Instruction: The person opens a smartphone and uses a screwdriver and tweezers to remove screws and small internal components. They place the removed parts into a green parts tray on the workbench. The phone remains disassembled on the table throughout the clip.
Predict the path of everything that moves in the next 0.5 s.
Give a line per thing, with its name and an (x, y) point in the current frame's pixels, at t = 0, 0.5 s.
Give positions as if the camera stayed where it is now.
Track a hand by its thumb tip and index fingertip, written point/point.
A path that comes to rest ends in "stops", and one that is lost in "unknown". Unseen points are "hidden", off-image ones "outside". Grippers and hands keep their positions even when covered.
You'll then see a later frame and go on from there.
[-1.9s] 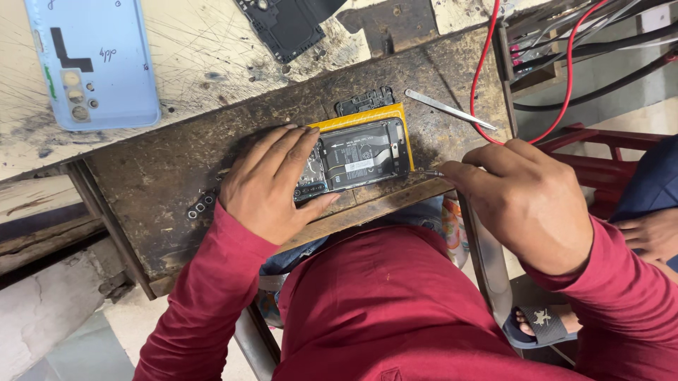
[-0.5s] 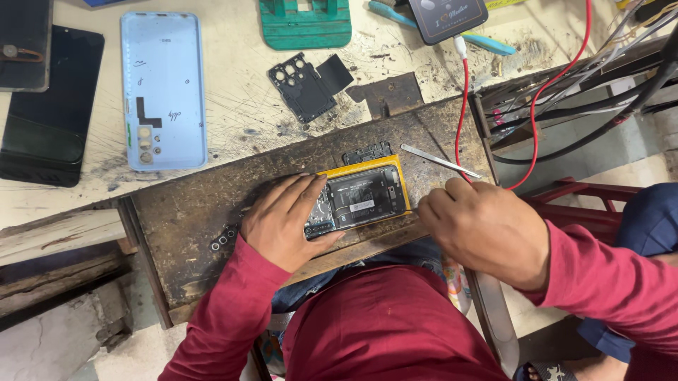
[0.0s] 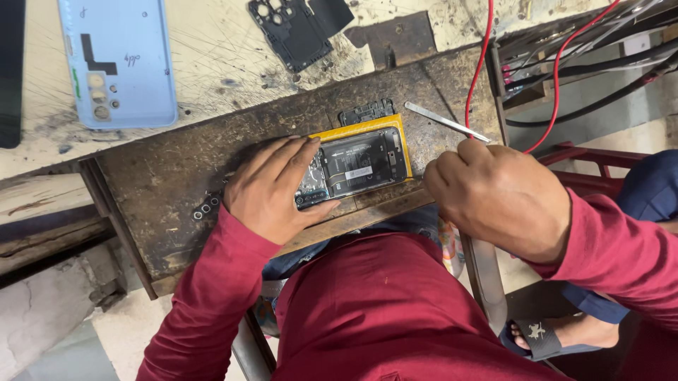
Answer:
right hand: (453, 192)/(443, 174) (446, 205)/(435, 177)

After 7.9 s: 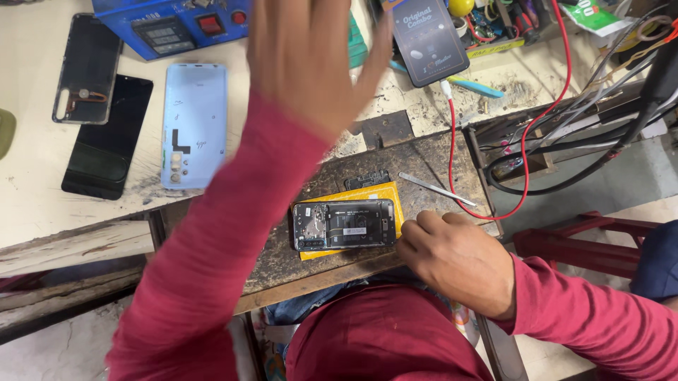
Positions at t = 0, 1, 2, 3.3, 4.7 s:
left hand: (370, 72)/(357, 38) (367, 246)/(357, 186) (381, 261)/(381, 218) (328, 240)/(322, 234) (339, 239)/(340, 232)
right hand: (423, 263)/(415, 251) (430, 248)/(424, 236) (452, 256)/(417, 236) (446, 235)/(424, 219) (432, 232)/(424, 223)

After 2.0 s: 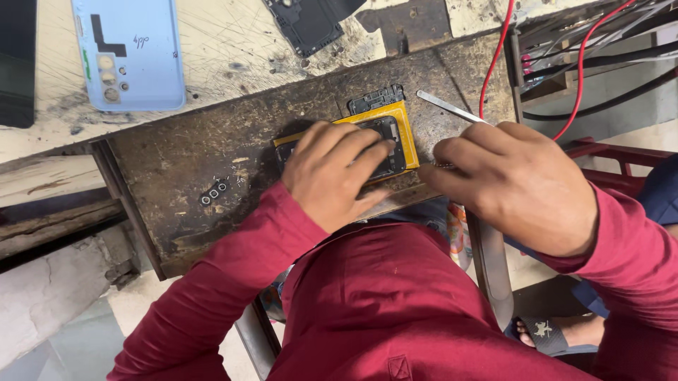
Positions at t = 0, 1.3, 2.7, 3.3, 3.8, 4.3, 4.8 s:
small metal screwdriver: (445, 165) (432, 154) hidden (416, 148) (437, 145) (442, 143) (446, 151)
left hand: (381, 195)/(384, 146) (320, 172)/(313, 165) (333, 171)/(336, 163) (337, 177)/(344, 165) (357, 167)/(373, 149) outside unknown
right hand: (468, 191)/(428, 168) (461, 166)/(436, 148) (446, 163)/(436, 153) (450, 159)/(438, 147) (464, 153)/(442, 136) (452, 153)/(452, 134) (454, 161)/(454, 141)

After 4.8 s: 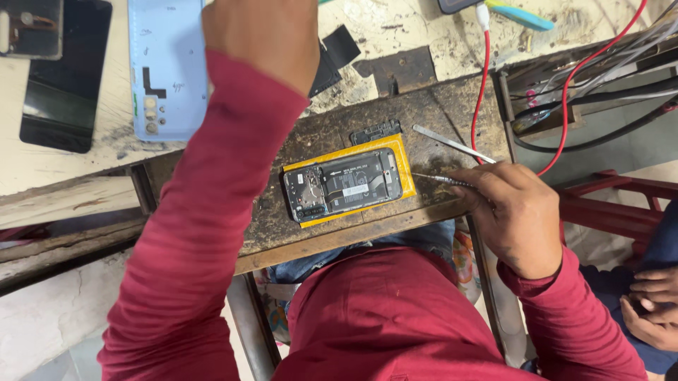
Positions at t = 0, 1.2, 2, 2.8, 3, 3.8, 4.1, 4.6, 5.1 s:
small metal screwdriver: (450, 181) (424, 176) hidden hidden hidden hidden hidden (438, 166) (457, 168)
right hand: (458, 191)/(457, 172) (450, 190)/(427, 171) (427, 185)/(432, 176) (421, 194)/(421, 182) (423, 193)/(423, 181) (422, 189)/(420, 178) (426, 186)/(421, 175) (466, 177)/(439, 159) (459, 179)/(452, 160)

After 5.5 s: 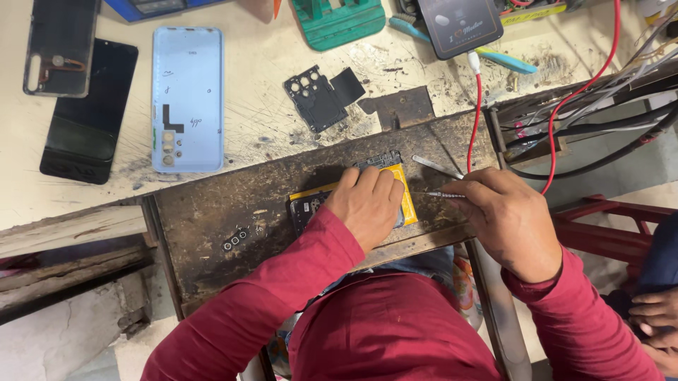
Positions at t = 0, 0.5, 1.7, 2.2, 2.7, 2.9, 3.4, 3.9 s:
small metal screwdriver: (447, 195) (449, 198) (419, 182) (415, 180) (409, 178) hidden hidden hidden
opened smartphone with exposed battery: (345, 206) (345, 206) (353, 212) stops
left hand: (391, 200)/(387, 194) (333, 34)/(327, 35) (348, 247)/(328, 186) (350, 246)/(331, 187) stops
right hand: (456, 205)/(450, 189) (463, 206)/(456, 191) (446, 190)/(425, 174) (441, 188)/(421, 172) (435, 195)/(425, 182) (419, 200)/(414, 190) (408, 191)/(412, 181) (410, 190)/(414, 179)

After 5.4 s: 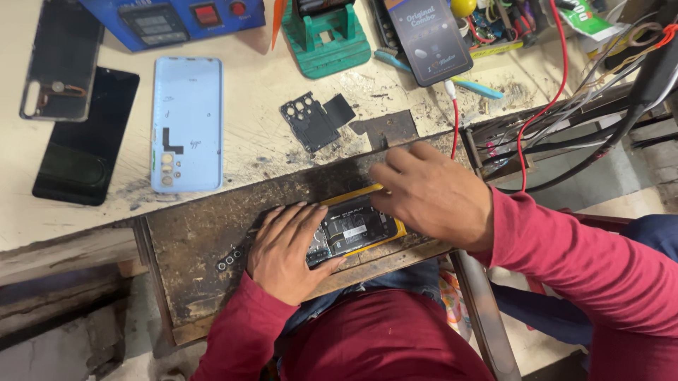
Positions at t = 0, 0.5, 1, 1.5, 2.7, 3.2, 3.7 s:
small metal screwdriver: hidden hidden (415, 185) (431, 201) (408, 213) (412, 204) (415, 203)
left hand: (340, 259)/(321, 207) (340, 259)/(322, 208) (348, 259)/(327, 206) (372, 197)/(370, 197) (315, 58)/(315, 54) (145, 152)/(164, 135) (129, 148)/(148, 133)
right hand: (399, 204)/(394, 196) (406, 201)/(400, 193) (422, 201)/(397, 189) (428, 210)/(425, 194) (409, 220)/(415, 205) (413, 213)/(419, 199) (416, 212)/(421, 198)

